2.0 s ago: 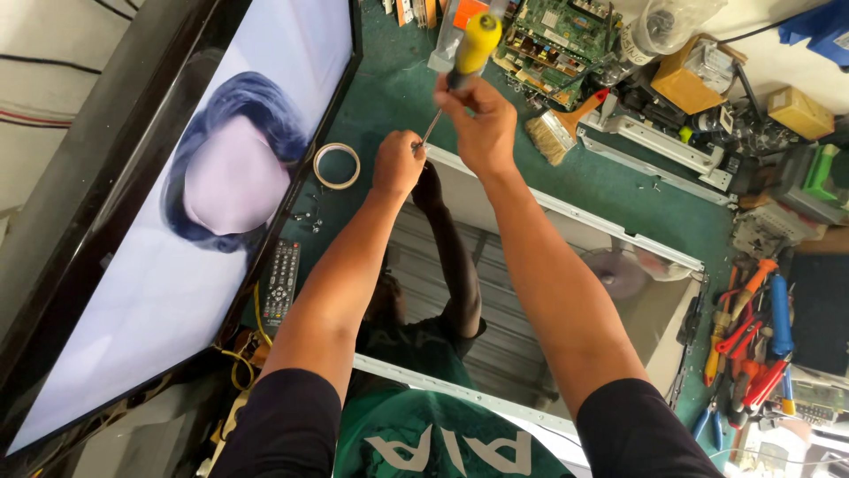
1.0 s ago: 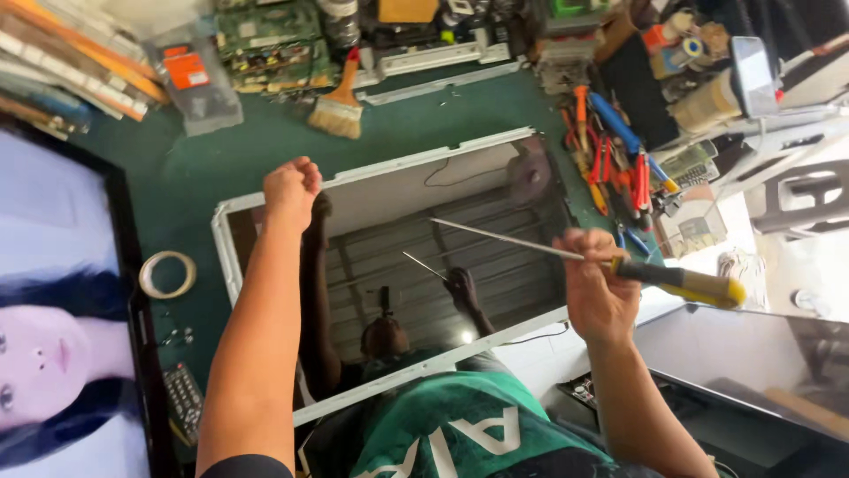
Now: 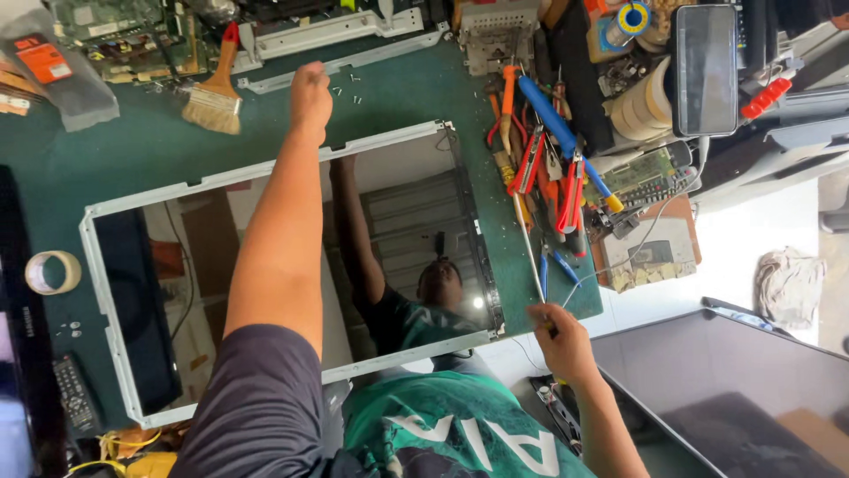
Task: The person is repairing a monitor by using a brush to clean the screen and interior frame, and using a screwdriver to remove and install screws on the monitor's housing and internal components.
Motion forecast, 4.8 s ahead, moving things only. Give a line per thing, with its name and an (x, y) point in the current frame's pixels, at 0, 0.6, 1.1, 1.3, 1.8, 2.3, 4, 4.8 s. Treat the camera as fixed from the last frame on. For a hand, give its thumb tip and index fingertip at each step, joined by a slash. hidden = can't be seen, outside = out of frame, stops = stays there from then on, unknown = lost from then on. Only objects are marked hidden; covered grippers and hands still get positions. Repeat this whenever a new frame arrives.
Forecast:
yellow and black screwdriver: (547, 313) (511, 259) (514, 280) stops
short metal bezel strip: (109, 319) (109, 319) (111, 322) (114, 319) (112, 318) (31, 342) (298, 13) hidden
left hand: (322, 81)/(324, 66) (137, 346)/(142, 333) (131, 369)/(138, 361) (137, 369)/(138, 355) (126, 369)/(122, 353) (59, 398)/(65, 378) (249, 25)/outside (252, 272)/(258, 296)
right hand: (545, 332)/(531, 319) (505, 275)/(498, 259) (516, 307)/(520, 295) (527, 333)/(526, 322) (539, 351)/(541, 341) (544, 363)/(548, 353) (587, 470)/(599, 469) (523, 404)/(530, 395)

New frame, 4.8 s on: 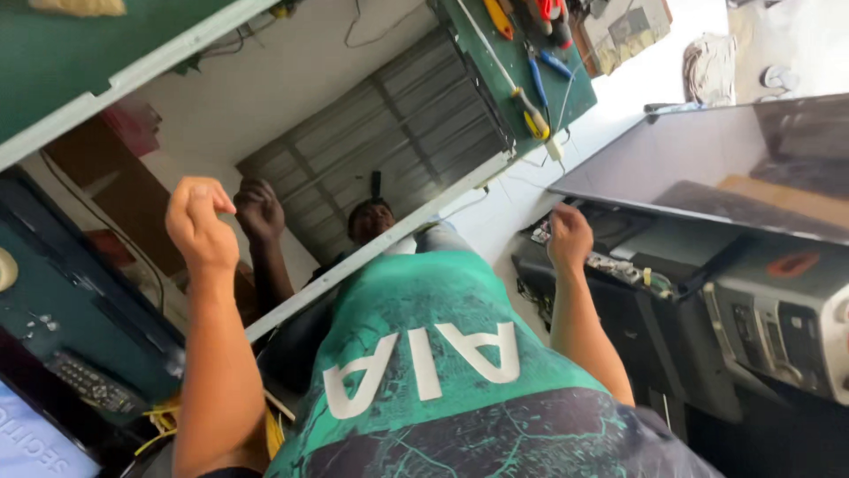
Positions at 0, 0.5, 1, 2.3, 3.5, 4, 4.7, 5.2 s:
yellow and black screwdriver: (517, 93) (521, 91) (661, 62) (444, 313) (410, 256) (388, 229) (403, 233) (428, 247)
left hand: (250, 165)/(269, 193) (331, 306)/(349, 303) (433, 290)/(450, 292) (392, 272)/(397, 228) (408, 245)/(408, 235) (404, 248)/(397, 234) (402, 238)/(396, 236) (397, 239)/(393, 238)
right hand: (553, 218)/(557, 208) (519, 122)/(536, 97) (696, 84)/(711, 74) (472, 321)/(432, 303) (446, 225)/(389, 265) (405, 263)/(385, 252) (404, 280)/(395, 262) (424, 276)/(423, 272)

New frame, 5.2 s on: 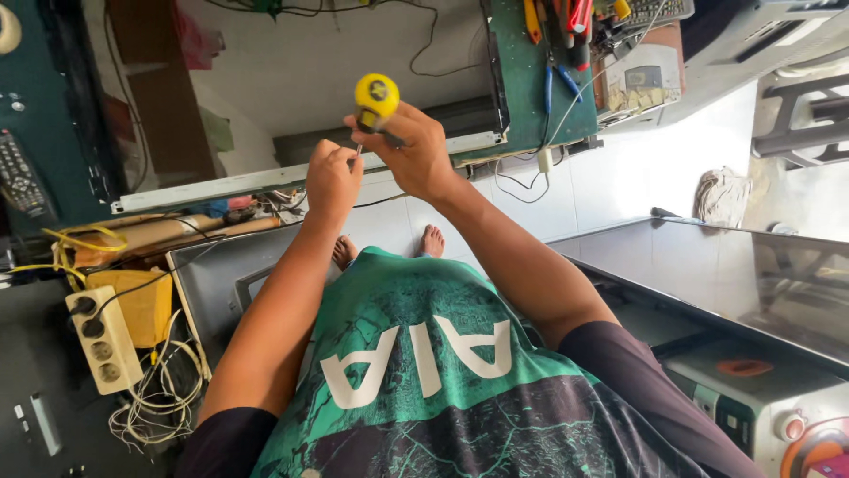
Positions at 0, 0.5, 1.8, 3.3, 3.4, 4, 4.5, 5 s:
yellow and black screwdriver: (370, 117) (491, 104) (340, 124) (632, 42) (622, 28) outside outside outside
left hand: (362, 162)/(358, 159) (366, 194)/(357, 193) (199, 234)/(204, 217) outside (375, 18)/(380, 11) (195, 16)/(204, 11) outside outside
right hand: (354, 138)/(354, 131) (453, 119)/(455, 108) (312, 149)/(317, 147) (649, 52)/(626, 21) (633, 38)/outside outside outside outside

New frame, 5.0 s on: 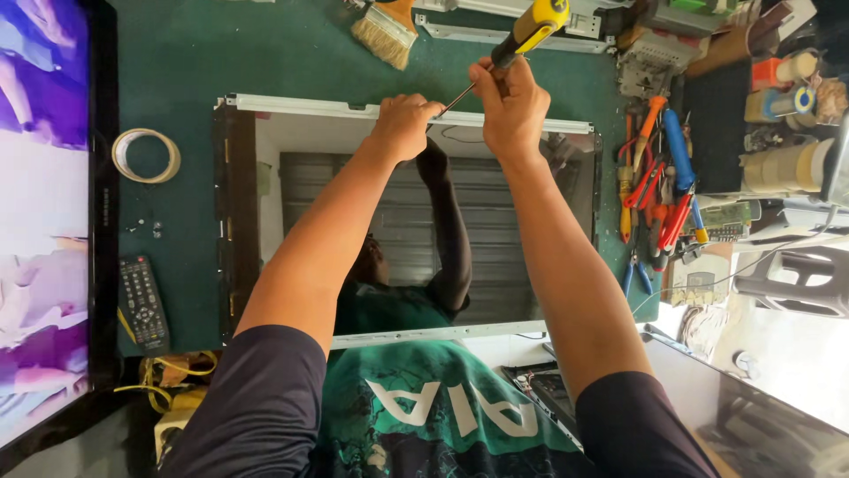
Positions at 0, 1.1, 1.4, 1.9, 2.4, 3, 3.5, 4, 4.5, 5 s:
yellow and black screwdriver: (504, 54) (493, 47) (486, 54) (493, 27) (501, 29) (621, 241) (618, 312) (619, 257) (617, 275) (617, 275)
left hand: (419, 129)/(451, 111) (458, 106)/(473, 77) (464, 117)/(452, 104) (446, 117)/(440, 118) (440, 119)/(438, 114) (452, 104)/(448, 102) (534, 67)/(537, 47) (508, 256)/(502, 244) (371, 346)/(370, 344) (367, 335)/(365, 334)
right hand: (480, 78)/(483, 80) (480, 80)/(474, 57) (461, 77)/(466, 74) (460, 64)/(473, 41) (474, 54)/(480, 50) (649, 240)/(607, 216) (616, 329)/(603, 313) (599, 276)/(609, 259) (570, 331)/(567, 332) (523, 331)/(521, 319)

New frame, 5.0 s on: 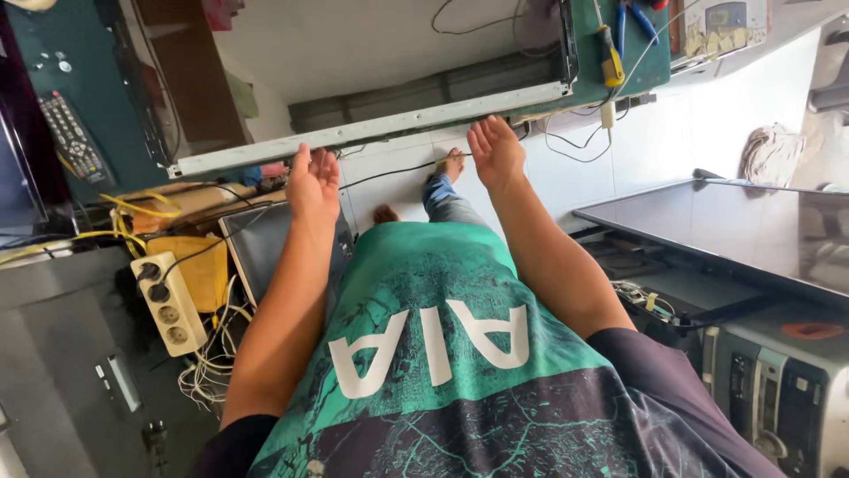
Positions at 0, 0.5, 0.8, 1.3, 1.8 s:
right hand: (491, 118)/(494, 117) (495, 108)/(494, 114) (495, 106)/(495, 116) (496, 106)/(496, 116) (501, 101)/(500, 115)

